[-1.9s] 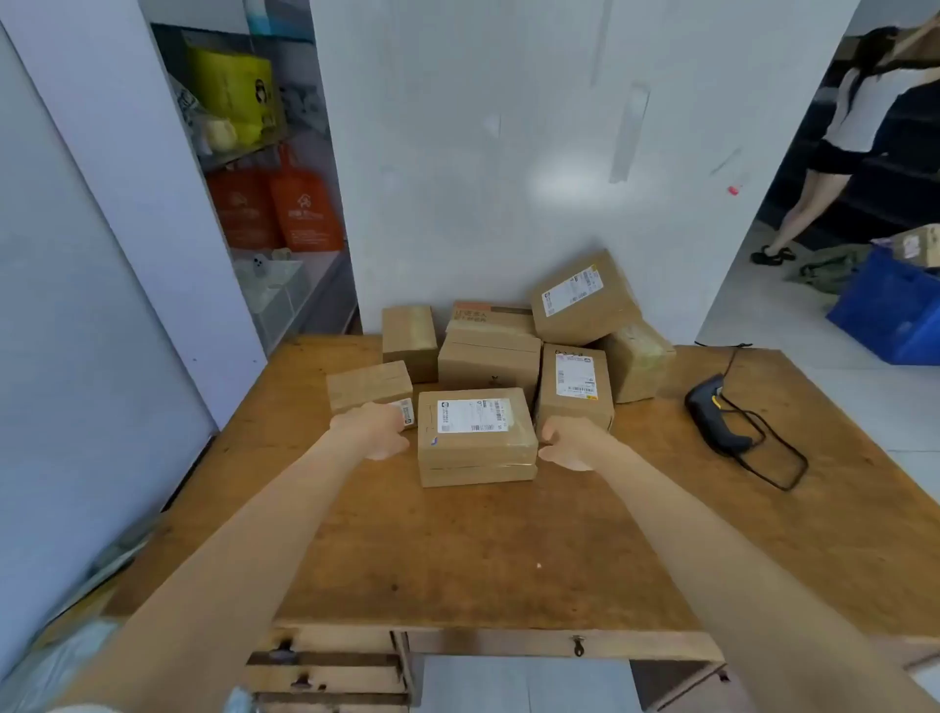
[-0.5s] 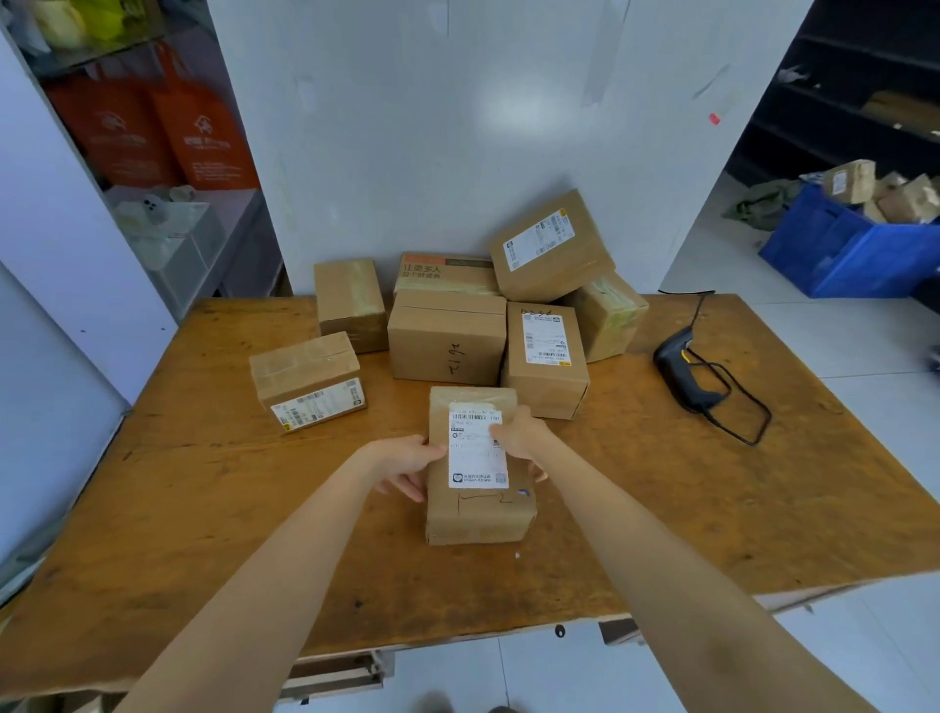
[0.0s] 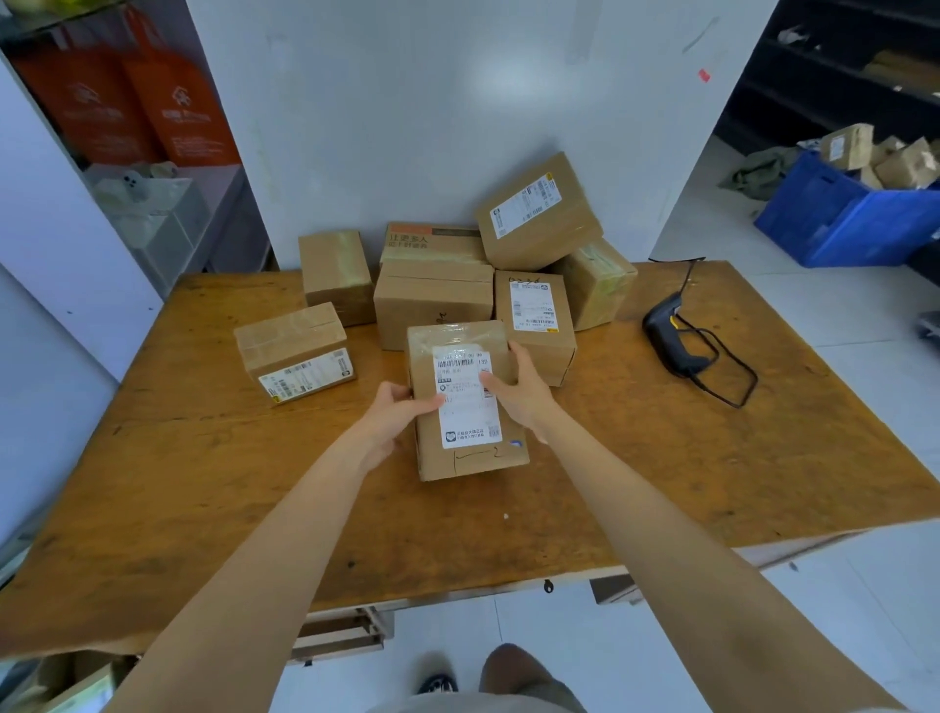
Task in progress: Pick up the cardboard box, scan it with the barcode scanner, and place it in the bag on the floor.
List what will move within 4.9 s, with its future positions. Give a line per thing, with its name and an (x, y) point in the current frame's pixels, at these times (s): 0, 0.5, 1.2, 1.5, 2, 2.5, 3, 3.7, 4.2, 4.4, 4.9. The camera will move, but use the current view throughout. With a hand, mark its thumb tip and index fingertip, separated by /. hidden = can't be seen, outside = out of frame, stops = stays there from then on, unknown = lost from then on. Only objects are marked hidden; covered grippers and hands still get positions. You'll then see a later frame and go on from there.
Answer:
taped cardboard box with white label: (467, 400) (515, 377) (659, 368) (664, 356) (654, 339) (641, 336) (647, 342) (621, 345) (577, 391) (498, 473) outside
black corded barcode scanner: (671, 337) (671, 337) (683, 321) (680, 315) (707, 307) (779, 331) (788, 337) (688, 383) (697, 398) stops
left hand: (446, 400)/(417, 393) (502, 390)/(451, 361) (659, 375)/(599, 359) (662, 362)/(606, 346) (655, 343)/(593, 336) (657, 342)/(589, 331) (663, 350)/(592, 333) (626, 356)/(562, 341) (580, 408)/(519, 391) (492, 497)/(433, 487) outside
right hand: (483, 372)/(510, 341) (541, 345)/(545, 330) (674, 341)/(684, 335) (672, 325)/(681, 316) (693, 300)/(695, 313) (773, 323)/(753, 334) (783, 334)/(761, 341) (671, 394)/(695, 373) (631, 380)/(617, 361) (551, 463)/(535, 432) outside

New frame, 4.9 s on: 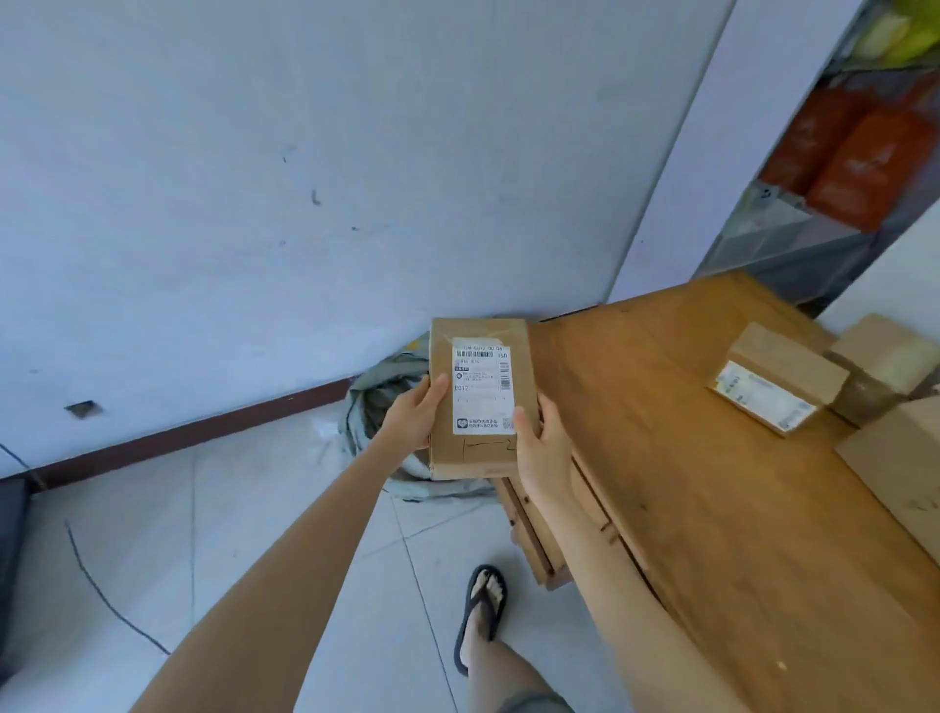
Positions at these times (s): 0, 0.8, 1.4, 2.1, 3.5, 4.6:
taped cardboard box with white label: (480, 397) (493, 328) (483, 385) stops
small cardboard box with white label: (775, 379) (775, 379) (775, 379) (775, 379) (822, 444) outside
left hand: (444, 374)/(446, 378) (459, 233)/(450, 236) (494, 218)/(490, 220) (704, 317)/(711, 308) (858, 397)/(874, 383) outside
right hand: (516, 409)/(516, 388) (505, 255)/(513, 253) (539, 244)/(548, 251) (761, 364)/(779, 365) (882, 454)/(867, 473) outside

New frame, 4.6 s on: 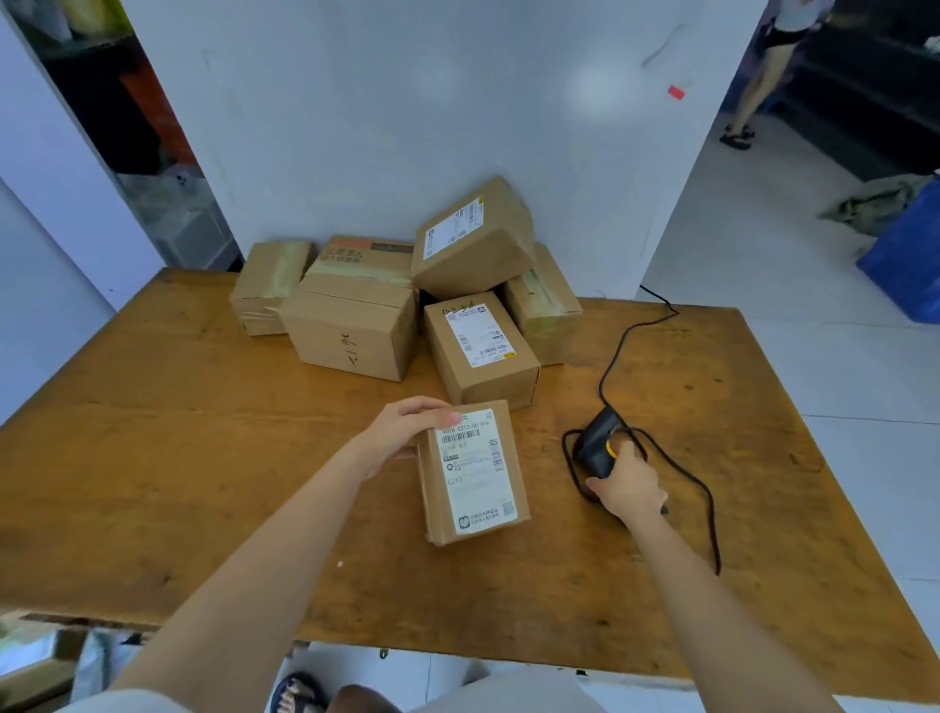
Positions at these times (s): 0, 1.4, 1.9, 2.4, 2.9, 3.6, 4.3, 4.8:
small cardboard box with white label: (472, 472) (462, 457) (451, 458) (441, 443) (269, 463) outside outside outside
black corded barcode scanner: (607, 454) (511, 500) (571, 483) (562, 497) stops
left hand: (462, 418)/(457, 412) (450, 413)/(444, 404) (420, 416)/(418, 410) (387, 412)/(388, 412) (73, 489)/(84, 505) outside outside outside
right hand: (586, 481)/(617, 454) (490, 506)/(491, 506) (545, 494)/(584, 484) (494, 499)/(508, 483) (187, 522)/(216, 481) outside outside outside

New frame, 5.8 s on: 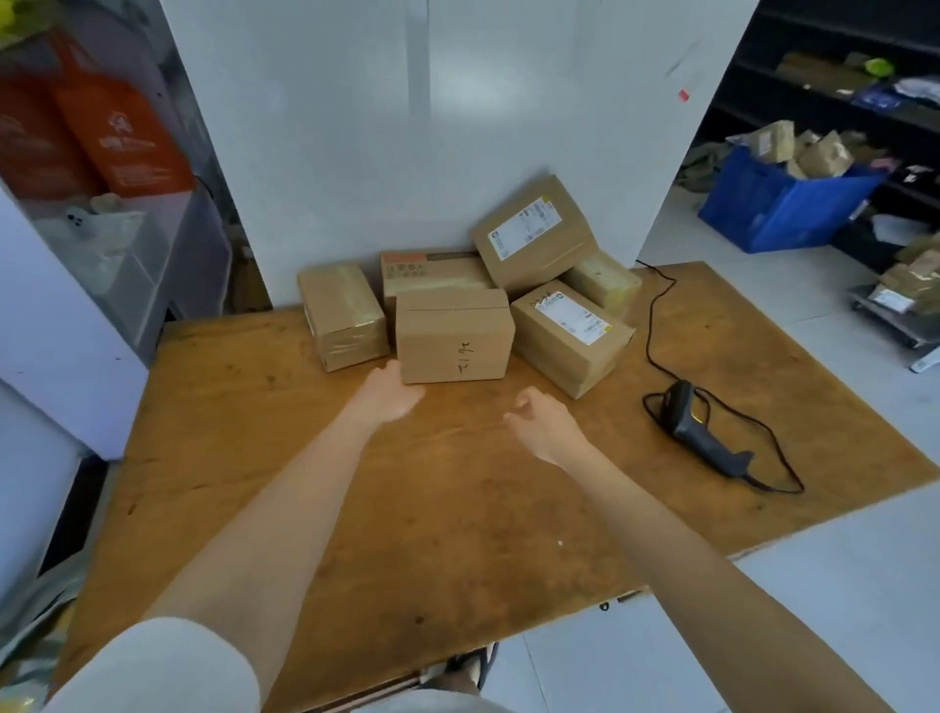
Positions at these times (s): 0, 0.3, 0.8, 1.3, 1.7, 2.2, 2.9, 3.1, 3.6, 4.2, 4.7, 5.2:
cardboard box with handwriting on its side: (454, 335) (455, 332) (483, 369) (501, 401) (527, 430) (556, 421) (580, 418) (577, 420) (577, 418) (527, 450) (405, 538) outside
black corded barcode scanner: (699, 431) (699, 431) (699, 431) (699, 431) (699, 431) (691, 419) (727, 418) (729, 418) (739, 402) (678, 437) (686, 444) (686, 444)
left hand: (422, 385)/(401, 363) (417, 314)/(382, 305) (452, 350)/(422, 337) (472, 384)/(452, 417) (544, 399)/(495, 412) (575, 383)/(532, 372) (607, 367)/(581, 354) (606, 367)/(580, 356) (608, 368)/(578, 356) (538, 421)/(507, 423) (374, 607)/(361, 621) outside
right hand: (506, 411)/(516, 402) (511, 324)/(532, 313) (540, 314)/(541, 335) (566, 372)/(573, 363) (634, 418)/(626, 408) (686, 439)/(691, 416) (718, 441)/(698, 433) (721, 437)/(696, 431) (725, 421)/(713, 414) (664, 467)/(678, 427) (539, 545)/(511, 496) outside

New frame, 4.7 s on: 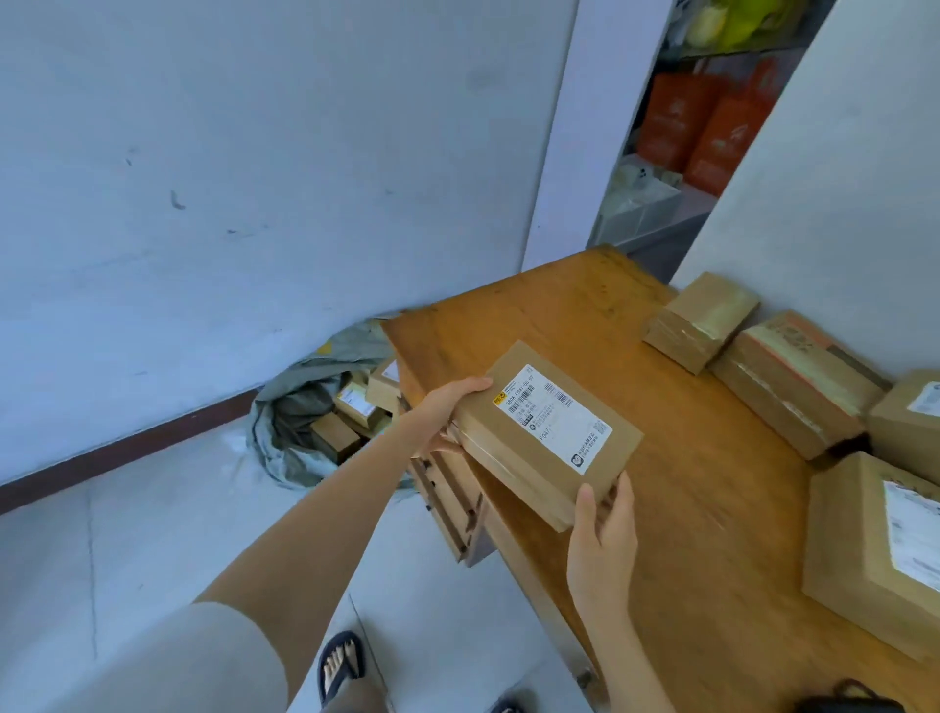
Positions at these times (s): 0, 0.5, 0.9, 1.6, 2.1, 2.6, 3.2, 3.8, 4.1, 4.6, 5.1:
cardboard box with handwriting on its side: (543, 434) (366, 403) (355, 395) (298, 434) stops
cardboard box with handwriting beside its label: (878, 551) (878, 551) (878, 551) (878, 551) (878, 551) (878, 551) (878, 551) (887, 555) (840, 562) (765, 560) (748, 564)
left hand: (494, 381)/(484, 392) (222, 322)/(246, 356) (237, 295)/(253, 312) (262, 254)/(265, 264) (359, 261)/(339, 256) (498, 369)/(485, 372) (744, 473)/(729, 471) (898, 494)/(862, 446) (864, 473)/(811, 439) (771, 510)/(719, 502) (794, 560)/(735, 511)
right hand: (583, 486)/(611, 459) (308, 391)/(338, 362) (304, 334)/(336, 320) (276, 308)/(292, 314) (337, 299)/(357, 304) (526, 412)/(551, 417) (814, 547)/(860, 565) (870, 567)/outside (921, 602)/outside (882, 569)/outside (871, 558)/(884, 556)

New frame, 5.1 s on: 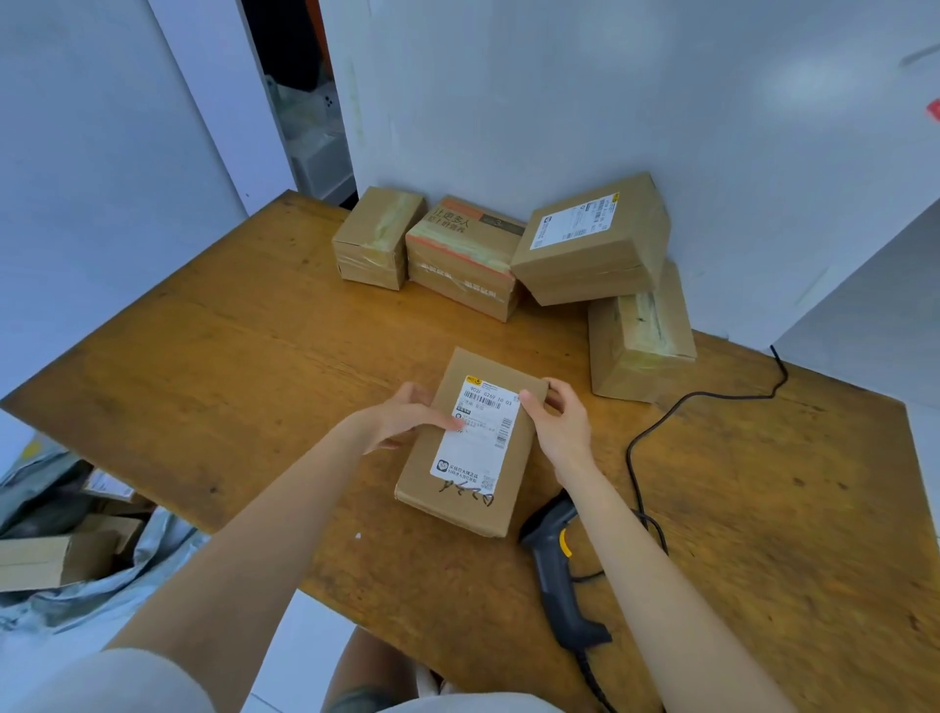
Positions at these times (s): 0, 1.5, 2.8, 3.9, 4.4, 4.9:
cardboard box with handwriting beside its label: (472, 441) (472, 399) (460, 396) (255, 382) outside outside
black corded barcode scanner: (560, 573) (546, 487) (574, 500) (532, 504) hidden hidden
left hand: (463, 428)/(435, 406) (466, 414)/(431, 376) (447, 407)/(417, 379) (204, 379)/(216, 395) outside outside
right hand: (523, 391)/(536, 382) (518, 489)/(510, 458) (540, 498)/(585, 491) (264, 424)/(302, 384) outside outside

